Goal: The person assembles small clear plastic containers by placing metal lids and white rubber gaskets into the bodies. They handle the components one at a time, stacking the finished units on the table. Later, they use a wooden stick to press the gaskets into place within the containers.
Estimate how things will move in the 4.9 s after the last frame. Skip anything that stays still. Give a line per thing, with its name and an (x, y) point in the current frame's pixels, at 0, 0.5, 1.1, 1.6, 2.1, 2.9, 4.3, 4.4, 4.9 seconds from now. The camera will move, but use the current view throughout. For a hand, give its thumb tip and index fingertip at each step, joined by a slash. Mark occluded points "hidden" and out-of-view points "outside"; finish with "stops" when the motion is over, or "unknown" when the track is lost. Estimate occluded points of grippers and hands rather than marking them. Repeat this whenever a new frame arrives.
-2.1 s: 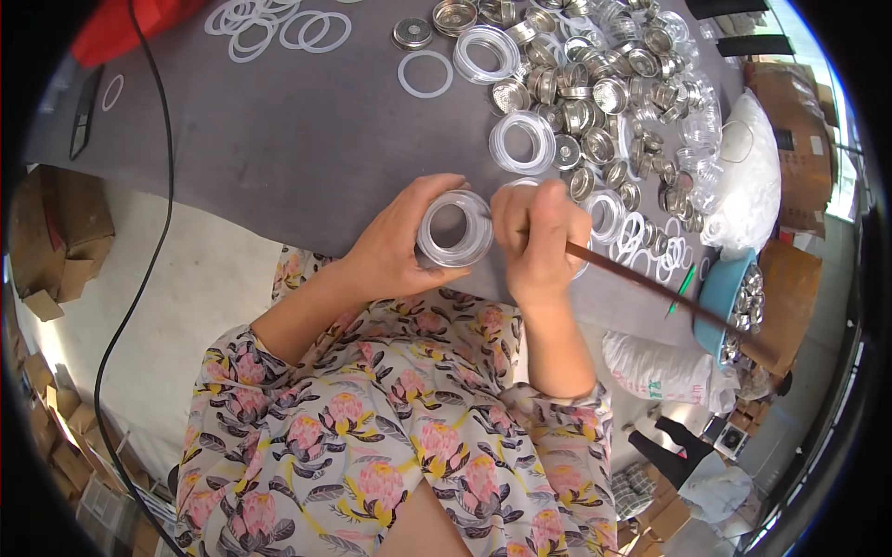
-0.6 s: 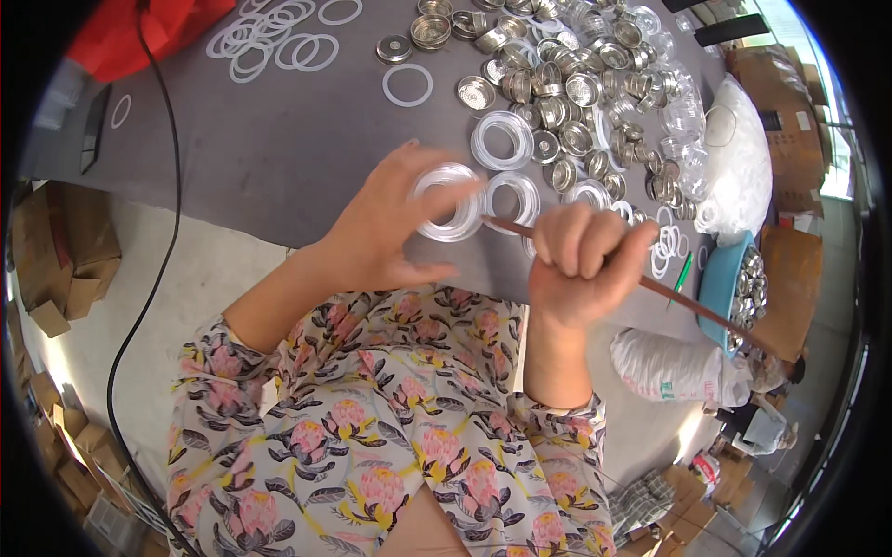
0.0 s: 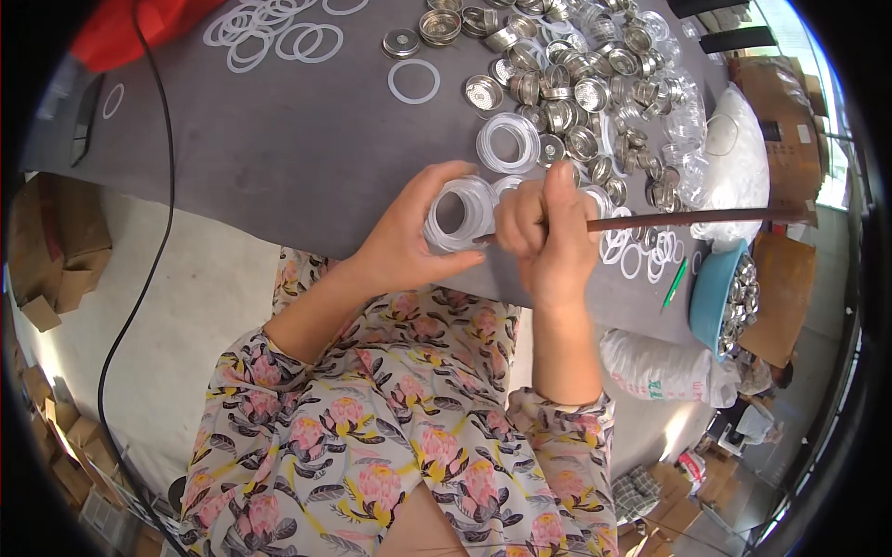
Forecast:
brown wooden stick: (634, 221) (658, 299) (657, 311) (627, 273) (648, 280) (628, 262) (491, 211) (528, 204) (673, 251)
clear plastic lid with gasket: (507, 143) (507, 143) (496, 178) (468, 219) (471, 213) (468, 217) (455, 202) (457, 202) hidden
clear plastic lid with gasket: (511, 192) (511, 192) (511, 192) (511, 192) (511, 192) (511, 192) (511, 192) (538, 200) (475, 201)
left hand: (475, 258)/(468, 166) (473, 206)/(482, 134) (447, 215)/(470, 209) (478, 259)/(486, 169) (448, 229)/(477, 221) (465, 264)/(467, 179) (460, 249)/(448, 159) (461, 248)/(447, 156) (468, 252)/(472, 146)
right hand: (575, 158)/(548, 246) (678, 248)/(605, 282) (692, 272)/(620, 296) (627, 216)/(564, 281) (671, 231)/(596, 277) (634, 204)/(568, 274) (514, 233)/(518, 223) (540, 232)/(542, 219) (580, 228)/(577, 257)

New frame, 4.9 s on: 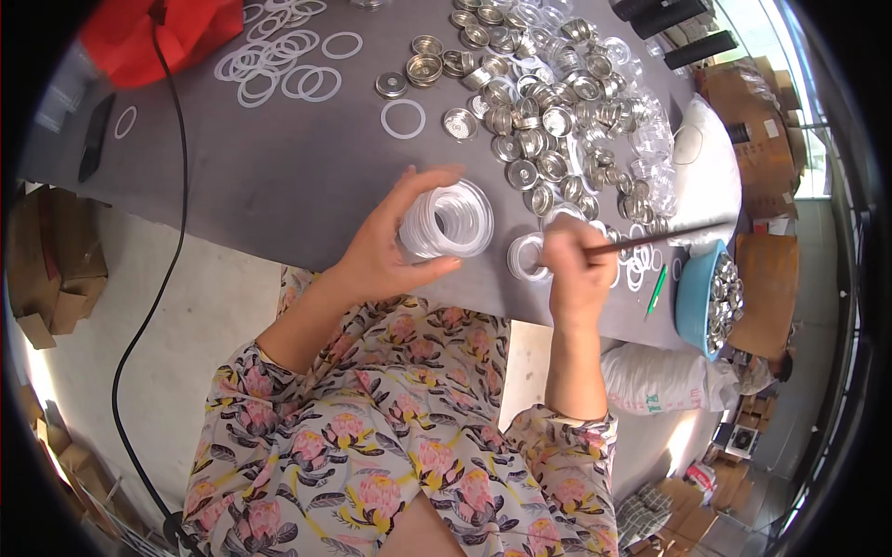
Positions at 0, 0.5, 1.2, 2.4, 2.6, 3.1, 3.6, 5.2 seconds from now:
brown wooden stick: (634, 242) (636, 228) (612, 207) (606, 198) (646, 236) (595, 191) (622, 230) (633, 174)
stack of clear plastic lids: (442, 223) (445, 223) (448, 230) (452, 239) (453, 238) (443, 227) (453, 237) (452, 230)
left hand: (451, 269)/(449, 173) (460, 270)/(450, 171) (456, 271)/(450, 229) (480, 274)/(456, 207) (482, 277)/(454, 219) (478, 265)/(442, 207) (478, 269)/(431, 248) (487, 269)/(431, 165)
right hand: (547, 233)/(547, 260) (638, 189)/(595, 257) (606, 168)/(569, 247) (588, 158)/(545, 225) (606, 188)/(573, 254) (571, 154)/(538, 229) (592, 187)/(560, 265) (572, 146)/(548, 232)

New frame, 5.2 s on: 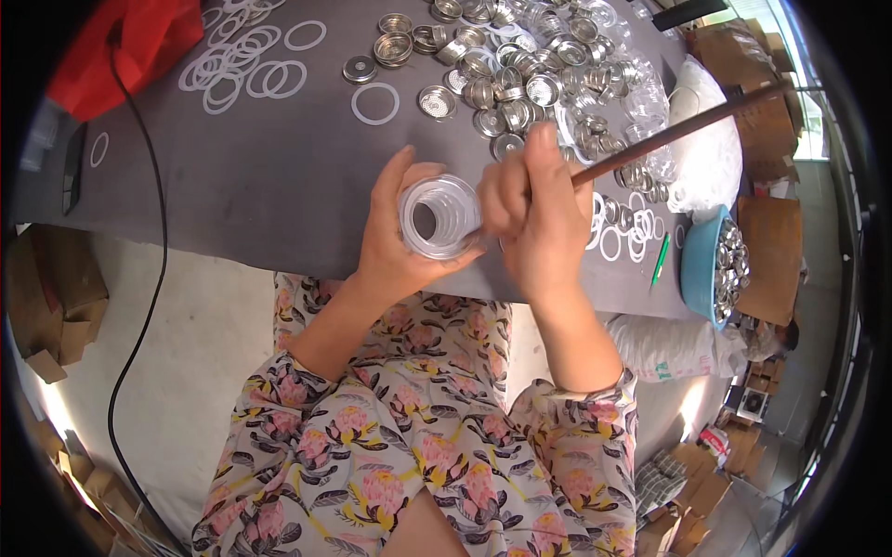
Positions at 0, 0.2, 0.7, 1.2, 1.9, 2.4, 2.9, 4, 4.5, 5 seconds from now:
brown wooden stick: (630, 153) (623, 150) (516, 250) (505, 248) (673, 232) (624, 199) (627, 172) (648, 129) (617, 159) (541, 200)
stack of clear plastic lids: (439, 219) (444, 219) (437, 214) (434, 208) (447, 210) (450, 215) (448, 221) (456, 211) (441, 211) (448, 205)
clear plastic lid with gasket: (527, 240) (527, 240) (527, 240) (454, 199) (460, 202) (460, 209) (459, 214) (467, 203) (452, 202) (455, 199)
left hand: (480, 256)/(410, 153) (481, 251)/(415, 151) (474, 249)/(413, 150) (480, 256)/(453, 143) (464, 248)/(461, 147) (472, 261)/(458, 166) (477, 261)/(460, 164) (481, 256)/(464, 161) (471, 249)/(449, 153) (460, 248)/(446, 154)
right hand: (559, 125)/(537, 221) (572, 91)/(526, 174) (518, 261)/(522, 256) (488, 240)/(476, 223) (677, 187)/(625, 251) (622, 147)/(557, 213) (591, 116)/(546, 203) (604, 92)/(580, 182) (602, 116)/(547, 184) (546, 216)/(548, 212)

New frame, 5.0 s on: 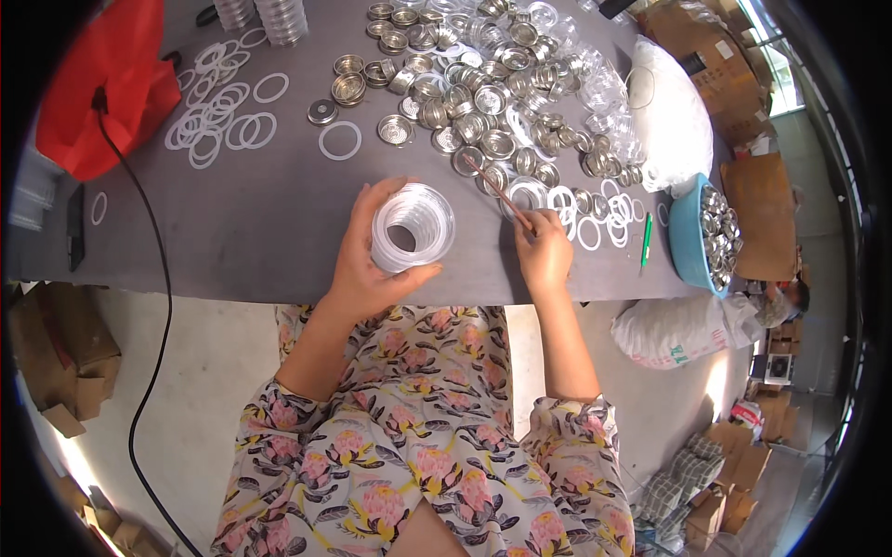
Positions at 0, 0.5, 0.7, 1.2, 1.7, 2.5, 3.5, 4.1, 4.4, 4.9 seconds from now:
brown wooden stick: (511, 207) (465, 307) (477, 282) (627, 196) (586, 178) (613, 167) (622, 194) (628, 197) (649, 178) (577, 143)
clear plastic lid with gasket: (527, 198) (441, 207) (421, 207) (426, 216) stops
left hand: (430, 268)/(399, 182) (439, 272)/(396, 163) (437, 262)/(410, 162) (442, 265)/(415, 169) (442, 266)/(407, 170) (423, 272)/(416, 237) (447, 266)/(406, 236) (455, 270)/(400, 194) (458, 271)/(414, 204) (457, 268)/(410, 196)
right hand: (518, 223)/(520, 218) (476, 258)/(454, 239) (469, 241)/(455, 232) (623, 155)/(581, 237) (536, 123)/(497, 209) (586, 119)/(566, 221) (601, 142)/(562, 242) (585, 130)/(543, 226) (529, 129)/(523, 248) (546, 95)/(515, 196)

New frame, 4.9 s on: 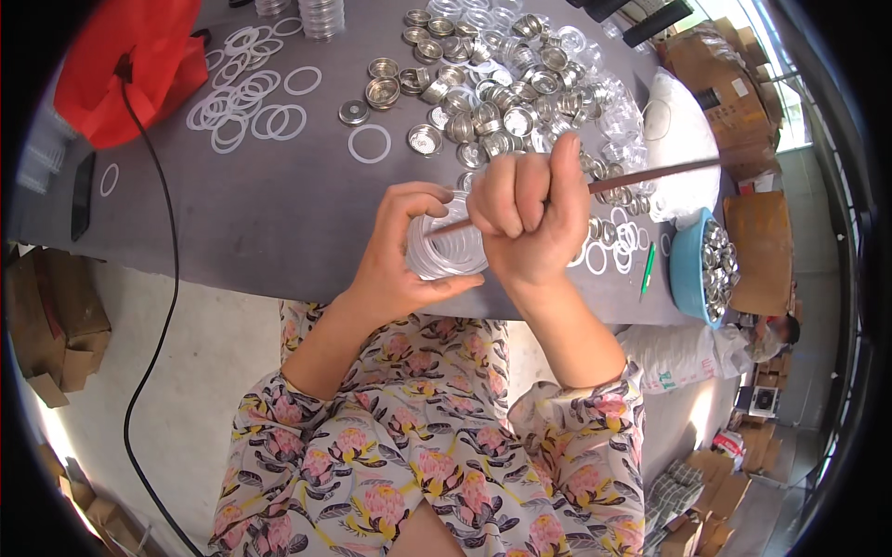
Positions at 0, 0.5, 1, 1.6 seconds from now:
brown wooden stick: (606, 184) (652, 213) (643, 145) (644, 174)
right hand: (584, 134)/(544, 225) (576, 155)/(557, 266) (571, 110)/(563, 214) (597, 122)/(569, 220)

